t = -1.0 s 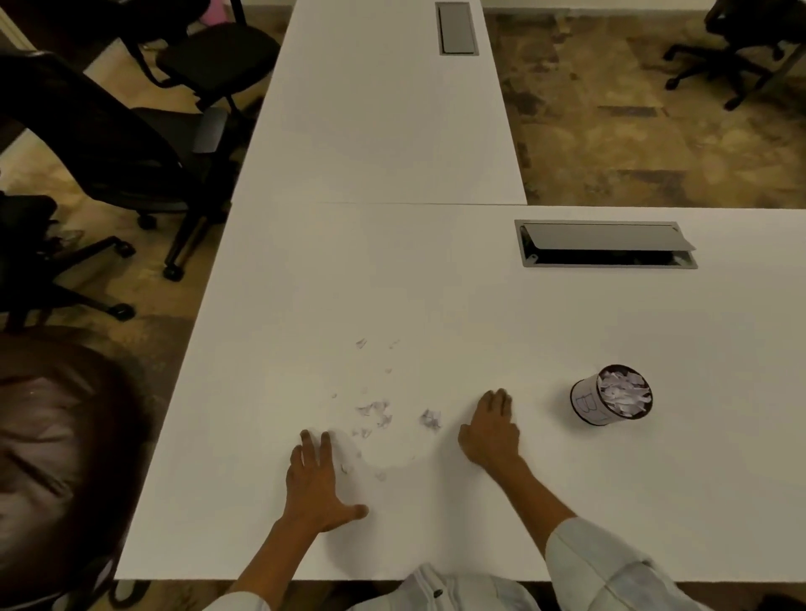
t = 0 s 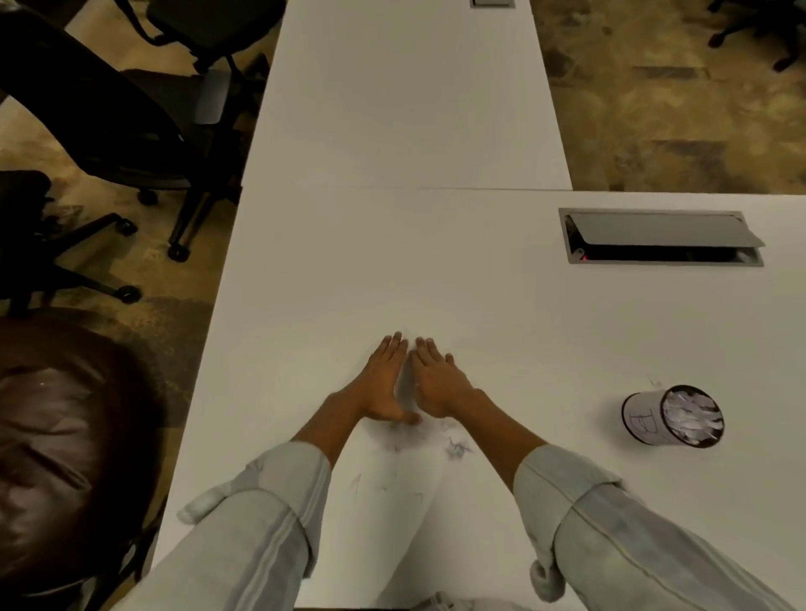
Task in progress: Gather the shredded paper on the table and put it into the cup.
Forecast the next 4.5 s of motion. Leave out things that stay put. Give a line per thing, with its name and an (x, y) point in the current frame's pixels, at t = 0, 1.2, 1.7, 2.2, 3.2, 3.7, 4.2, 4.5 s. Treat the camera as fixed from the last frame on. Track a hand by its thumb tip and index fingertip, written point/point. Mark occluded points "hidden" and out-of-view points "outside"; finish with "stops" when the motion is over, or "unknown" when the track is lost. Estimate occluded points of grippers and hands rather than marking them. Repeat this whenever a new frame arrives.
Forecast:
shredded paper scraps: (416, 436) (401, 462) (404, 455) (383, 448) (486, 480) (705, 423) (717, 421) (717, 421)
left hand: (423, 417)/(404, 338) (407, 538)/(378, 449) (357, 506)/(351, 468) (370, 480)/(365, 397) (398, 526)/(408, 523) (640, 435)/(651, 436) (694, 425)/(709, 382) (632, 426)/(638, 385)
right hand: (413, 395)/(415, 346) (400, 487)/(418, 427) (415, 508)/(456, 445) (380, 484)/(396, 416) (481, 481)/(477, 477) (711, 427)/(708, 417) (776, 425)/(767, 408) (742, 443)/(754, 435)

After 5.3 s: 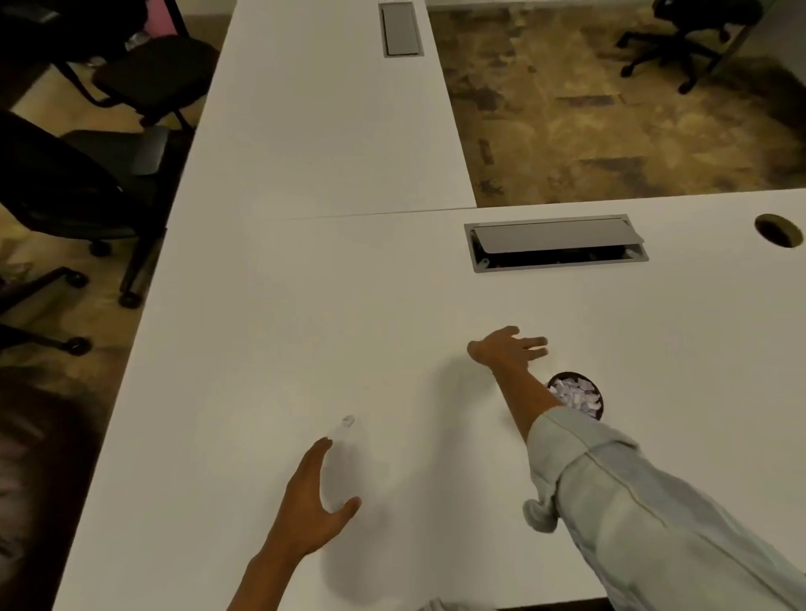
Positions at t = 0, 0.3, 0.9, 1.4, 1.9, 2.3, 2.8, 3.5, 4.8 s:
tiny paper bits: (348, 422) (348, 422) (348, 422) (339, 454) (344, 504) (377, 493) (581, 388) hidden hidden
left hand: (363, 499)/(334, 436) (312, 510)/(282, 450) (314, 508)/(285, 441) (331, 525)/(313, 457) (335, 537)/(341, 506) (315, 556)/(325, 542) (466, 424)/(469, 423) (320, 487)/(316, 459) (373, 445)/(382, 443)
right hand: (474, 345)/(521, 330) (485, 344)/(540, 346) (330, 462)/(368, 421) (343, 461)/(339, 422) (361, 562)/(343, 533) (381, 496)/(370, 490) (589, 396)/(584, 385) (442, 450)/(433, 436) (459, 470)/(457, 463)

